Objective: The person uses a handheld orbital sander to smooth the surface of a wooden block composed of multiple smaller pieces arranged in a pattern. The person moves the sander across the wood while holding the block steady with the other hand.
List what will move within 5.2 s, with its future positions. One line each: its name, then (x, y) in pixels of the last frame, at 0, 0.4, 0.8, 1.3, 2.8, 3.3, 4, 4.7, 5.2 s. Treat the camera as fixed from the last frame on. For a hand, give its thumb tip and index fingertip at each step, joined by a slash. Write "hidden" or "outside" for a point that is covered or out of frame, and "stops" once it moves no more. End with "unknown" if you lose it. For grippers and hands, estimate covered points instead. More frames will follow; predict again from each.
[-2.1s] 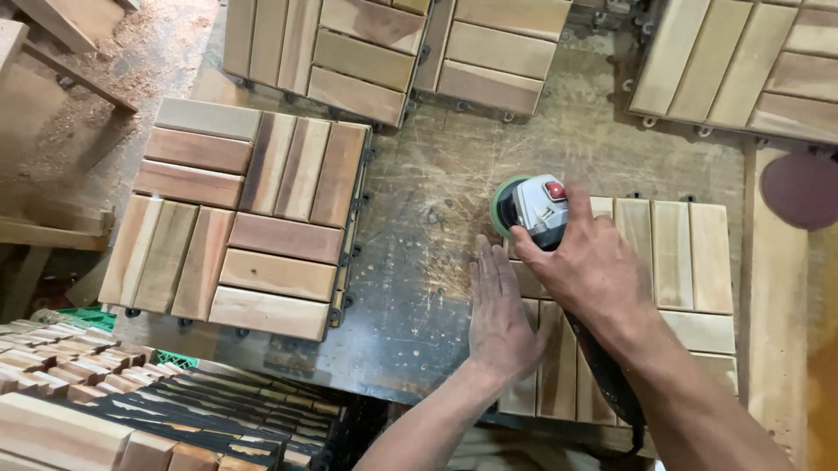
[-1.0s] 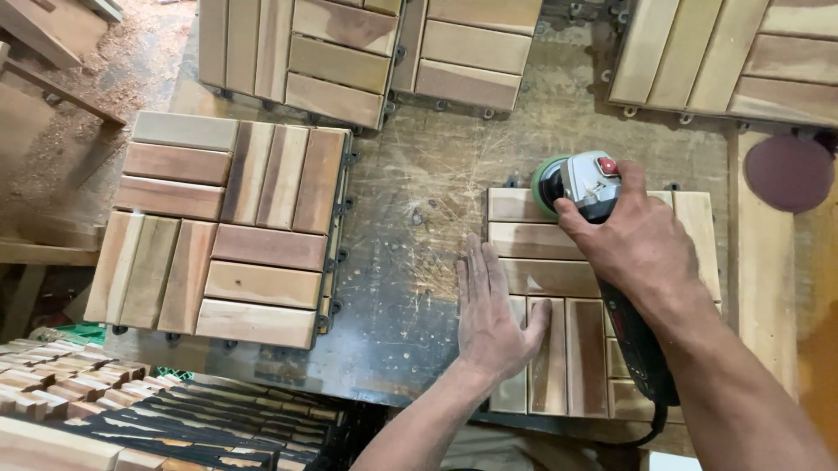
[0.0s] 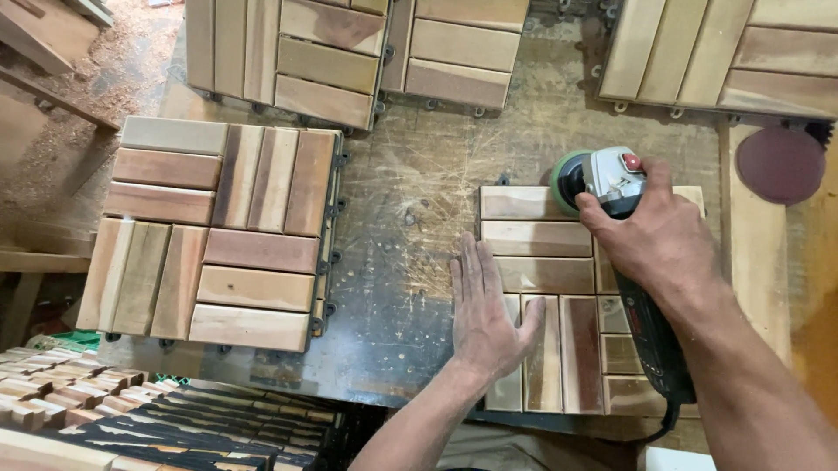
corded handheld sander with green pad: (628, 245) (647, 248) (665, 246) (700, 249) (756, 301) (753, 274) (578, 229) (759, 241) (747, 305)
left hand: (543, 300)/(480, 242) (568, 281)/(514, 213) (595, 257)/(546, 183) (599, 249)/(559, 176) (625, 211)/(624, 172) (622, 207)/(597, 161) (576, 312)/(492, 254) (592, 279)/(527, 205) (605, 202)/(614, 179)
right hand: (584, 191)/(640, 167) (601, 194)/(662, 171) (623, 191)/(683, 172) (663, 190)/(727, 177) (726, 240)/(791, 228) (721, 210)/(787, 198) (509, 176)/(552, 149) (692, 168)/(758, 159) (712, 239)/(766, 225)

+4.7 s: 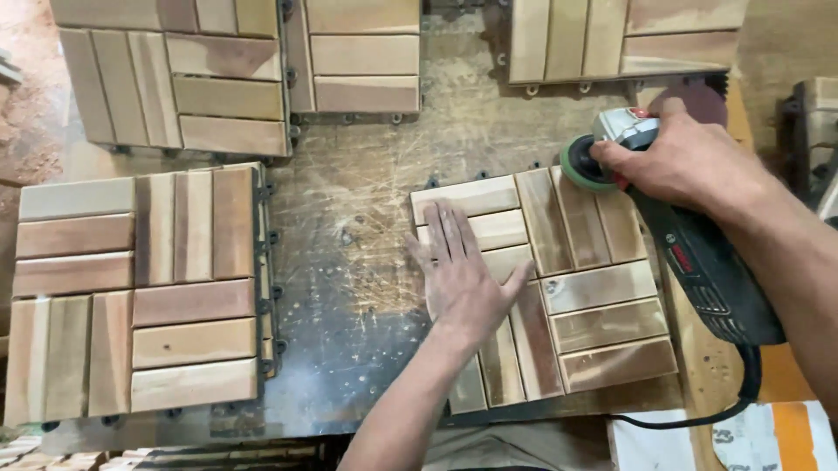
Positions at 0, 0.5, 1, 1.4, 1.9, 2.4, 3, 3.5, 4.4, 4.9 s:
corded handheld sander with green pad: (670, 203) (668, 267) (688, 359) (607, 368) (686, 358) (612, 396) outside (743, 427) (550, 390) (534, 378)
left hand: (534, 264)/(453, 205) (533, 186)/(538, 162) (552, 204)/(560, 173) (527, 187)/(529, 156) (526, 188)/(527, 150) (497, 227)/(481, 175) (496, 231)/(481, 178) (497, 230)/(481, 178) (472, 214)/(473, 179) (439, 202)/(459, 175)
right hand: (596, 144)/(658, 123) (624, 211)/(675, 186) (647, 306)/(705, 274) (551, 342)/(605, 276) (643, 308)/(709, 283) (563, 381)/(613, 315) (577, 465)/(640, 396) (695, 384)/(779, 366) (500, 392)/(541, 305) (484, 380)/(523, 297)

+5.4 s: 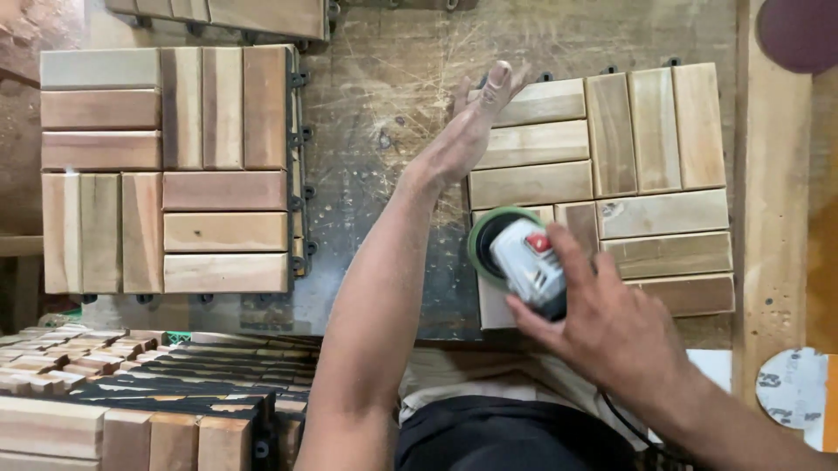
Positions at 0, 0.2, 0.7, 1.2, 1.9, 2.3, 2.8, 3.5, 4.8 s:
corded handheld sander with green pad: (559, 307) (603, 249) (666, 366) (721, 291) (729, 350) (727, 347) (726, 324) (698, 328) (735, 306)
left hand: (494, 72)/(526, 68) (489, 77)/(532, 77) (533, 99)/(539, 76) (558, 115)/(543, 78) (562, 140)/(538, 78) stops
right hand: (510, 307)/(552, 225) (549, 229)/(597, 167) (608, 361)/(670, 273) (670, 239)/(738, 198) (673, 310)/(754, 263) (669, 308)/(752, 257) (670, 288)/(752, 237) (638, 302)/(729, 238) (686, 264)/(778, 222)

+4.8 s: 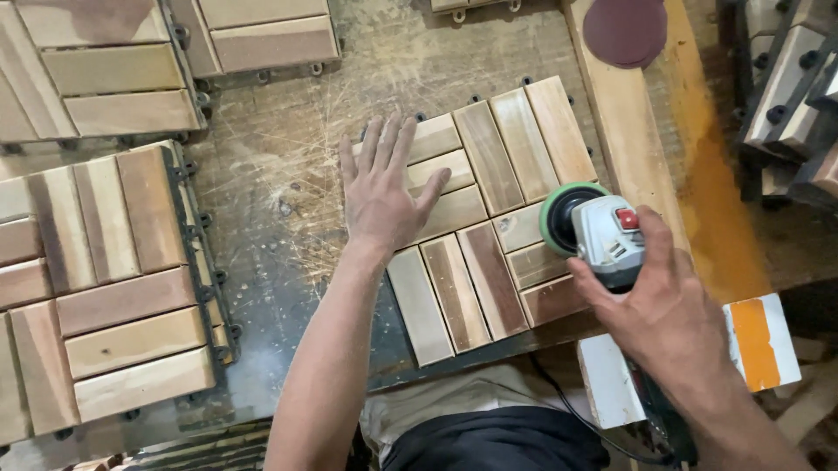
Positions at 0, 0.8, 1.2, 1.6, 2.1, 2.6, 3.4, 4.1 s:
corded handheld sander with green pad: (626, 296) (594, 284) (677, 267) (604, 336) (676, 313) (600, 383) (624, 370) (663, 317)
left hand: (447, 171)/(411, 118) (447, 172)/(411, 118) (507, 186)/(491, 129) (513, 172)/(504, 129) (508, 169)/(498, 131) stops
right hand: (575, 268)/(644, 210) (542, 263)/(594, 203) (632, 216)/(694, 186) (549, 314)/(601, 245) (621, 283)/(677, 213) (545, 378)/(577, 290) (575, 351)/(619, 266) (613, 283)/(662, 217)

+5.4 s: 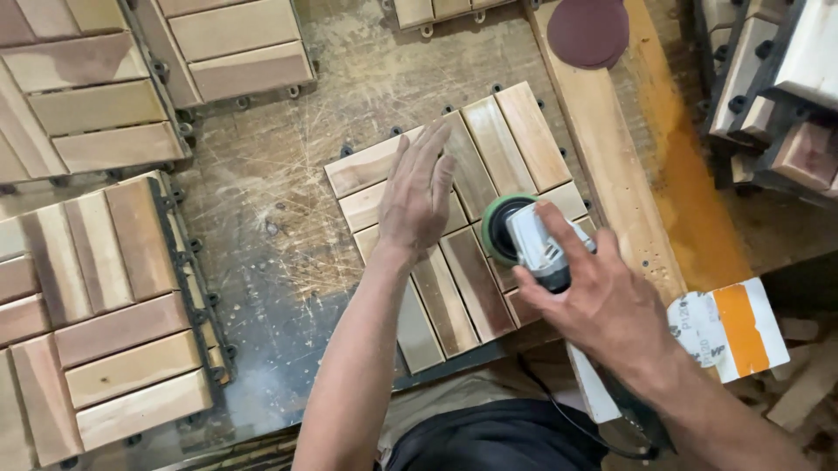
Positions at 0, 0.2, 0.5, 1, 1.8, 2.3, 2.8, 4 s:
corded handheld sander with green pad: (566, 296) (633, 280) (658, 350) (663, 359) (582, 288) (554, 264) (610, 226) (563, 213)
left hand: (448, 159)/(448, 127) (486, 204)/(482, 152) (496, 253)/(505, 174) (585, 213)/(570, 138) (426, 270)/(372, 225) (441, 258)/(371, 218) (463, 177)/(409, 126) (483, 268)/(445, 215)
right hand: (520, 280)/(544, 195) (587, 247)/(618, 184) (609, 326)/(648, 254) (611, 341)/(654, 267) (531, 269)/(555, 196) (500, 246)/(524, 171) (566, 179)/(606, 122) (508, 176)/(537, 110)

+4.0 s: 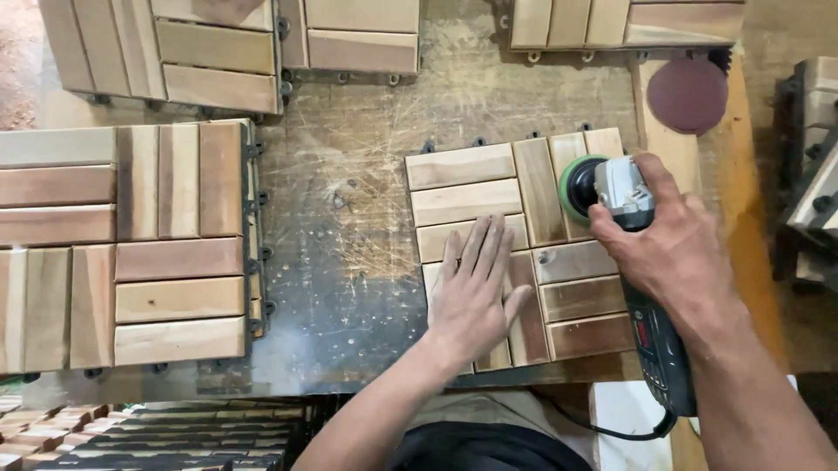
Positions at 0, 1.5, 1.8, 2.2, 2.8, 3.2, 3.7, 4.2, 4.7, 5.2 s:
corded handheld sander with green pad: (638, 255) (612, 250) (517, 262) (528, 247) (544, 233) (522, 244) (490, 242) (456, 226) (499, 294) (531, 397)
left hand: (533, 289)/(511, 229) (487, 206)/(461, 143) (399, 200)/(380, 163) (413, 231)/(387, 176) (409, 220)/(407, 194) (446, 282)/(414, 233) (462, 287)/(401, 225) (468, 298)/(367, 244) (365, 316)/(322, 256) (364, 296)/(357, 248)
right hand: (595, 207)/(634, 152) (568, 216)/(603, 155) (461, 243)/(485, 172) (480, 226)/(495, 159) (494, 206)/(521, 142) (471, 226)/(490, 157) (440, 233)/(453, 157) (405, 215)/(414, 143) (452, 295)/(453, 209) (515, 435)/(492, 345)

